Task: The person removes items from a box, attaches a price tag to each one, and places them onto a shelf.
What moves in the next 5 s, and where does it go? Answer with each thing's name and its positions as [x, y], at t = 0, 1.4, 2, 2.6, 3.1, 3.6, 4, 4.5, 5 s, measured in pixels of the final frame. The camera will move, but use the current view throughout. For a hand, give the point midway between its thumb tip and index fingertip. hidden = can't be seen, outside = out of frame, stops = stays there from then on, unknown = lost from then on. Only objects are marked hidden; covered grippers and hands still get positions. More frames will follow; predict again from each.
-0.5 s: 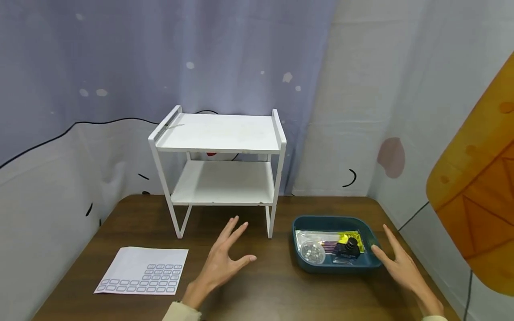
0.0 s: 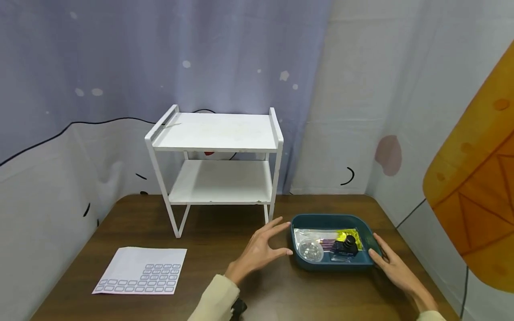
small clear round container of metal pins: [310, 251] [312, 250] [312, 250] [312, 251] [312, 248] [313, 248] [313, 247] [318, 242] [312, 244]
left hand: [288, 237] [317, 250] [316, 250] [316, 251] [318, 249] [317, 249] [317, 249] [322, 242] [317, 247]

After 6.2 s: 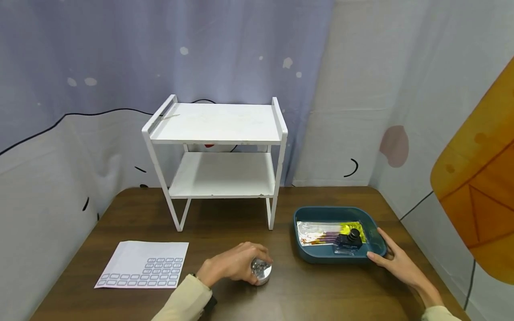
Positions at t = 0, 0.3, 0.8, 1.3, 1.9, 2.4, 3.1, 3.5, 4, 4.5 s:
white sheet of blue-bordered labels: [145, 264] [145, 264] [145, 264] [145, 264] [145, 264] [145, 264] [150, 263] [153, 260] [153, 254] [159, 243]
small blue-bordered price sticker: [150, 265] [150, 265] [150, 265] [150, 265] [150, 265] [150, 265] [151, 264] [151, 262] [150, 256] [154, 246]
left hand: [263, 270] [262, 271] [256, 264] [195, 241] [137, 246] [137, 257] [131, 259] [136, 248] [135, 238] [134, 230]
right hand: [368, 238] [368, 238] [382, 234] [356, 213] [207, 245] [170, 271] unknown

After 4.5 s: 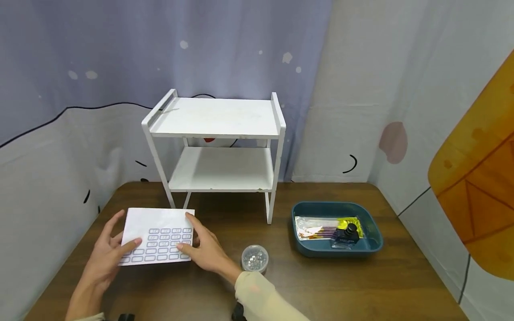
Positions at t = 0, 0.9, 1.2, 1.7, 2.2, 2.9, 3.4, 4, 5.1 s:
white sheet of blue-bordered labels: [158, 235] [187, 238] [190, 240] [200, 244] [210, 258] [211, 263] [216, 242] [209, 214] [209, 237]
small blue-bordered price sticker: [153, 238] [188, 240] [197, 241] [207, 244] [217, 255] [221, 258] [225, 239] [215, 216] [214, 239]
left hand: [134, 223] [151, 222] [159, 225] [169, 232] [189, 235] [208, 241] [185, 224] [174, 230] [200, 231]
right hand: [181, 228] [206, 232] [214, 232] [223, 233] [229, 236] [232, 236] [240, 221] [234, 210] [215, 235]

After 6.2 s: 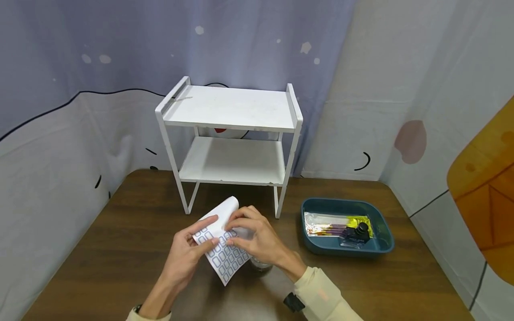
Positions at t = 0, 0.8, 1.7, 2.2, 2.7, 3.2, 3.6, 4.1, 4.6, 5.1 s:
white sheet of blue-bordered labels: [224, 235] [226, 241] [224, 239] [223, 239] [227, 244] [227, 247] [224, 249] [204, 243] [167, 231] [156, 234]
small blue-bordered price sticker: [226, 238] [225, 240] [224, 245] [224, 247] [227, 247] [229, 251] [230, 253] [238, 243] [247, 236] [247, 237]
left hand: [217, 229] [219, 231] [222, 231] [221, 232] [222, 234] [220, 233] [216, 234] [194, 228] [157, 230] [141, 243]
right hand: [224, 236] [225, 240] [226, 241] [226, 243] [228, 245] [229, 249] [229, 251] [234, 240] [244, 234] [244, 236]

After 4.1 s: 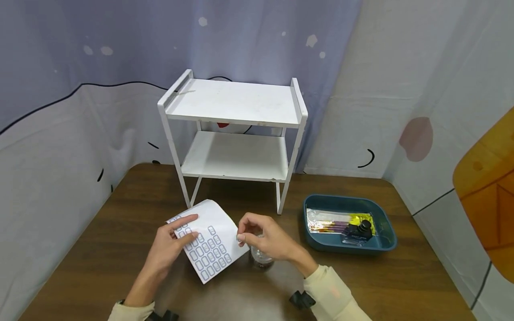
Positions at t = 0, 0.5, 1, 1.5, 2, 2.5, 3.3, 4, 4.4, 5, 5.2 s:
small clear round container of metal pins: [263, 255] [263, 255] [263, 255] [263, 255] [263, 255] [265, 248] [263, 247] [254, 239] stops
white sheet of blue-bordered labels: [206, 238] [169, 226] [158, 228] stops
small blue-bordered price sticker: [240, 239] [249, 232] [249, 234] [258, 230] [273, 229] [288, 229] [285, 235] [270, 249] [262, 253] stops
left hand: [196, 224] [159, 224] [143, 237] [157, 236] [237, 240] [264, 253] [264, 251] [254, 238] stops
right hand: [236, 236] [246, 230] [246, 232] [253, 229] [268, 227] [283, 227] [281, 234] [266, 246] [261, 244] stops

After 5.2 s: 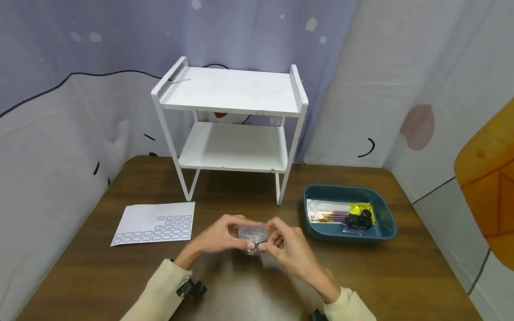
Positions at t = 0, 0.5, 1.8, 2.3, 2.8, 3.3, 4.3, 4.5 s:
small blue-bordered price sticker: [261, 247] [261, 247] [256, 249] [255, 244] [255, 244] [254, 243] [251, 240] [250, 240]
right hand: [260, 238] [260, 238] [258, 239] [260, 235] [259, 236] [257, 235] [291, 156] [289, 152]

